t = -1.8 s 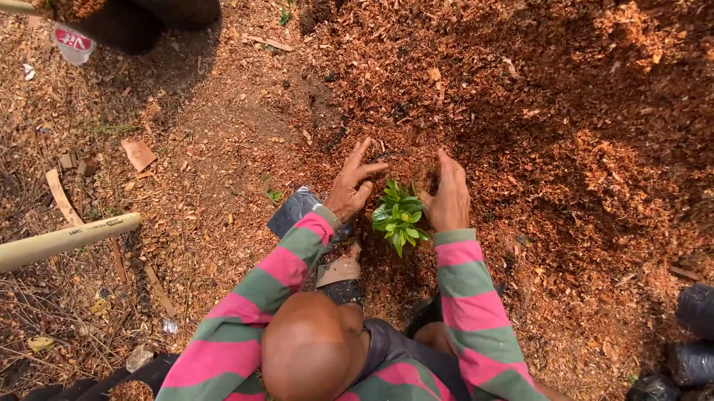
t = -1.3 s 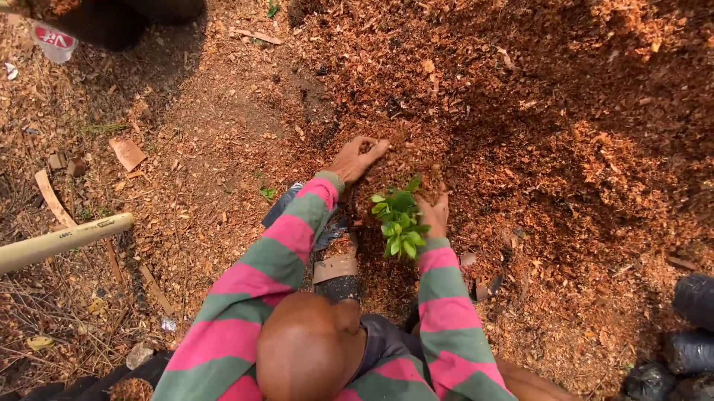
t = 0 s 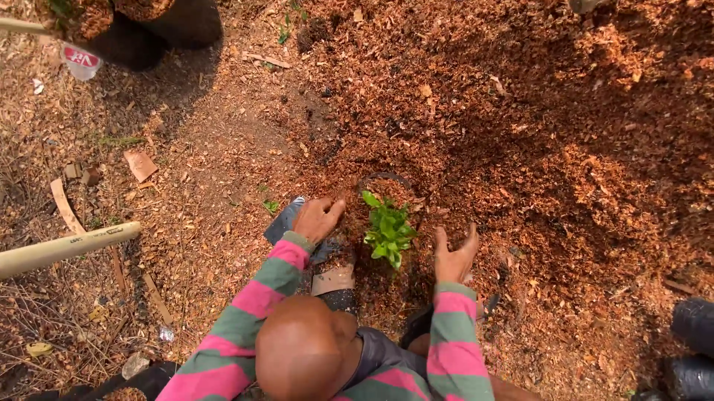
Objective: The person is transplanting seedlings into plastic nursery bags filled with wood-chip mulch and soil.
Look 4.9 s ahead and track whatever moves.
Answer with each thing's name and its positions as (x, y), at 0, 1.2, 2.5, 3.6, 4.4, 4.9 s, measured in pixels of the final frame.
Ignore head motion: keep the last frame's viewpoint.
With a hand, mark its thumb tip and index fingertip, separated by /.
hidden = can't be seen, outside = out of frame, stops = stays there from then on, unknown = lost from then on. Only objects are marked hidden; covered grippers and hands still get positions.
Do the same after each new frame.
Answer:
leafy seedling in a mulch-filled black bag: (389, 219) (395, 216) (391, 218) (346, 111) (235, 14) (232, 26)
left hand: (344, 209)/(335, 212) (381, 196)/(354, 168) (371, 188)/(363, 178) (270, 180)/(219, 164) (278, 198)/(234, 177) (274, 199)/(231, 180)
right hand: (425, 233)/(434, 223) (439, 202)/(437, 186) (418, 213)/(421, 213) (370, 111)/(365, 115) outside outside

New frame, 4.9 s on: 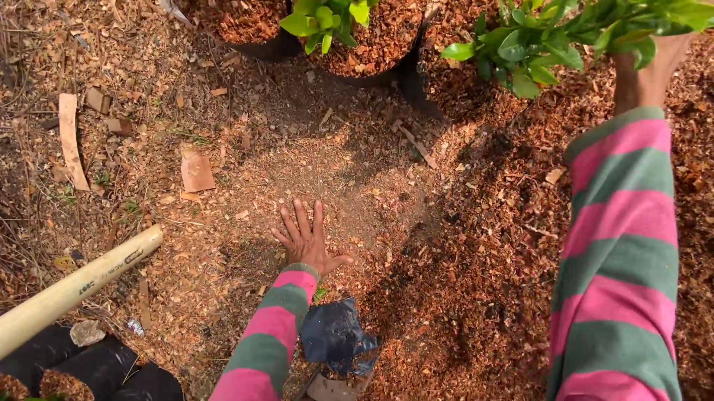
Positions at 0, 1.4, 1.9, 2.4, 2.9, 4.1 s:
stack of flat black plastic bags: (336, 335) (336, 335) (336, 335) (336, 335) (362, 324) (356, 359)
left hand: (354, 263)/(316, 204) (350, 262)/(316, 199) (357, 265)/(324, 211) outside/(487, 397) (343, 322)/(305, 298) (336, 356)/(322, 329)
right hand: (578, 61)/(601, 38) (493, 395)/(490, 362) (380, 283)/(405, 243) outside outside outside

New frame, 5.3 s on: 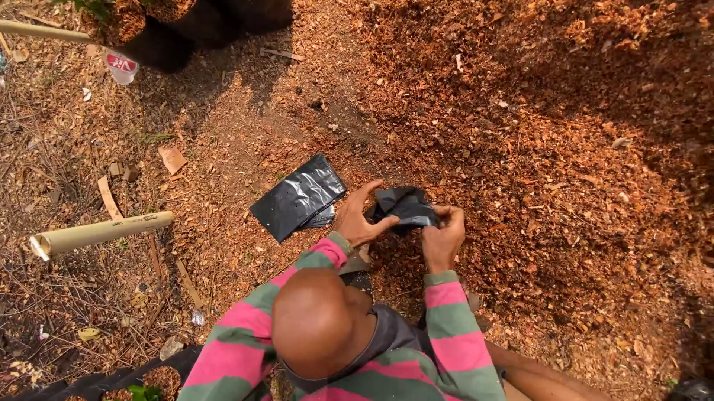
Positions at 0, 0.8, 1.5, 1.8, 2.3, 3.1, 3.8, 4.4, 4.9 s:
large black plastic nursery bag: (403, 208) (408, 197) (403, 185) (399, 178) (408, 195) (406, 191) (411, 200) (411, 198) (403, 187)
left hand: (392, 218)/(383, 183) (361, 195)/(375, 162) (385, 196)/(391, 173) (383, 205)/(396, 183) (380, 216)/(376, 202) (373, 208)/(381, 186) (380, 203)/(370, 163) (394, 178)/(396, 162) (396, 172)/(398, 160)
right hand: (430, 220)/(440, 212) (440, 208)/(452, 189) (485, 221)/(507, 197) (407, 193)/(413, 195) (454, 179)/(477, 164) (390, 191)/(398, 192) (458, 248)/(475, 233) (482, 212)/(494, 182) (396, 206)/(413, 186)

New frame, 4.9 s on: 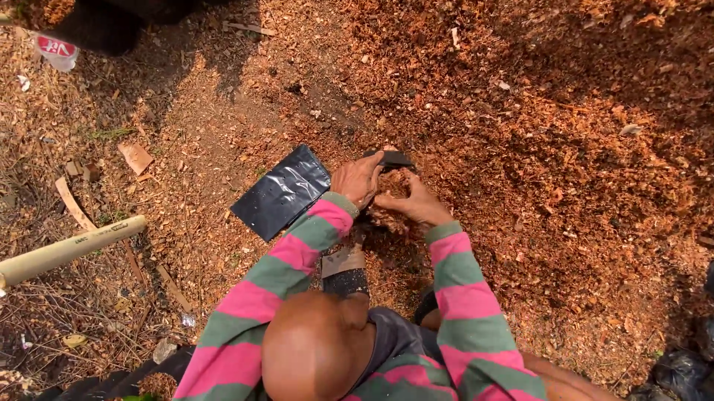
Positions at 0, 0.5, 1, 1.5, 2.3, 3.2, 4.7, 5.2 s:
large black plastic nursery bag: (388, 184) (386, 189) (374, 150) (404, 197) (400, 204) (406, 206) (401, 211) (388, 208)
left hand: (379, 168)/(381, 154) (356, 182)/(355, 143) (337, 178)/(348, 138) (367, 214)/(358, 177) (355, 217)/(345, 215) (394, 178)/(398, 167) (377, 183)/(372, 152) (382, 180)/(377, 151)
right hand: (381, 209)/(398, 179) (406, 236)/(394, 230) (401, 205)/(410, 188) (419, 198)/(440, 187) (447, 232)/(444, 241) (379, 213)/(385, 216) (499, 161)/(565, 121) (427, 213)/(433, 180)

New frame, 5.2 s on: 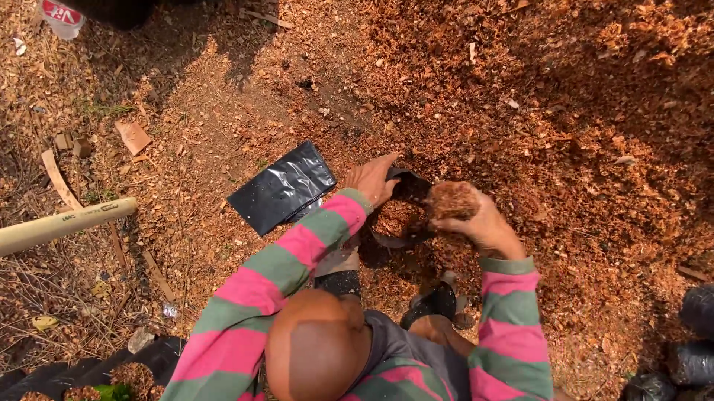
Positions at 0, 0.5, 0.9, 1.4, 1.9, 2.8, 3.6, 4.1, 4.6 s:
large black plastic nursery bag: (398, 207) (411, 207) (436, 220) stops
leafy seedling with root ball: hidden outside outside outside outside (685, 177) outside (610, 213) (655, 234)
small black plastic seedling sleeve: hidden outside outside outside (646, 339) (614, 230) (652, 230) outside hidden
left hand: (394, 179)/(392, 151) (417, 184)/(411, 160) (398, 154)/(385, 128) (384, 150)/(372, 122) (561, 284)/(565, 239) (584, 214)/(565, 185) (541, 155)/(559, 161) (527, 165)/(546, 172) (554, 164)/(563, 164)
right hand: (438, 216)/(446, 185) (403, 213)/(408, 208) (652, 289)/(676, 273) (691, 320)/(692, 331) (647, 335)/(646, 325) outside (640, 278)/(682, 282) outside outside

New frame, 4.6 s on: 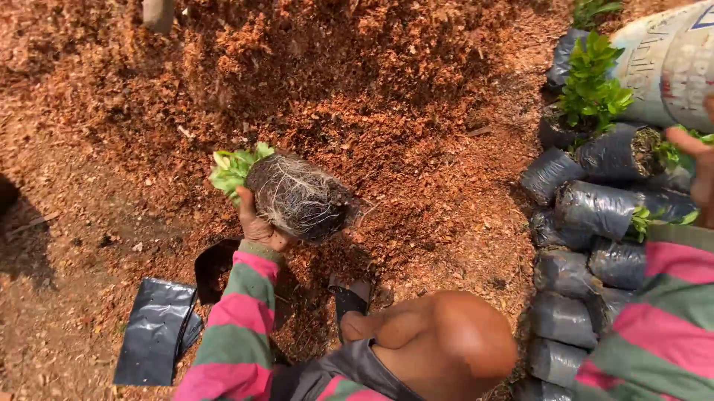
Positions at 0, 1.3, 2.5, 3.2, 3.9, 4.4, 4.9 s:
large black plastic nursery bag: (218, 271) (218, 271) (229, 264) (274, 276) (283, 275) (250, 282) (272, 274)
leafy seedling with root ball: (279, 190) (232, 303) (220, 314) stops
left hand: (234, 189)/(275, 168) (244, 275)/(226, 259) (220, 270)/(189, 237) (239, 258)/(232, 245) (246, 259)/(243, 255) (226, 266)/(218, 252) (247, 271)/(240, 257)
right hand: (702, 111)/(659, 68) (250, 269)/(253, 256) (337, 219)/(369, 179) (213, 288)/(200, 250) (214, 286)/(217, 246) (210, 262)/(218, 242) (290, 246)/(297, 228)

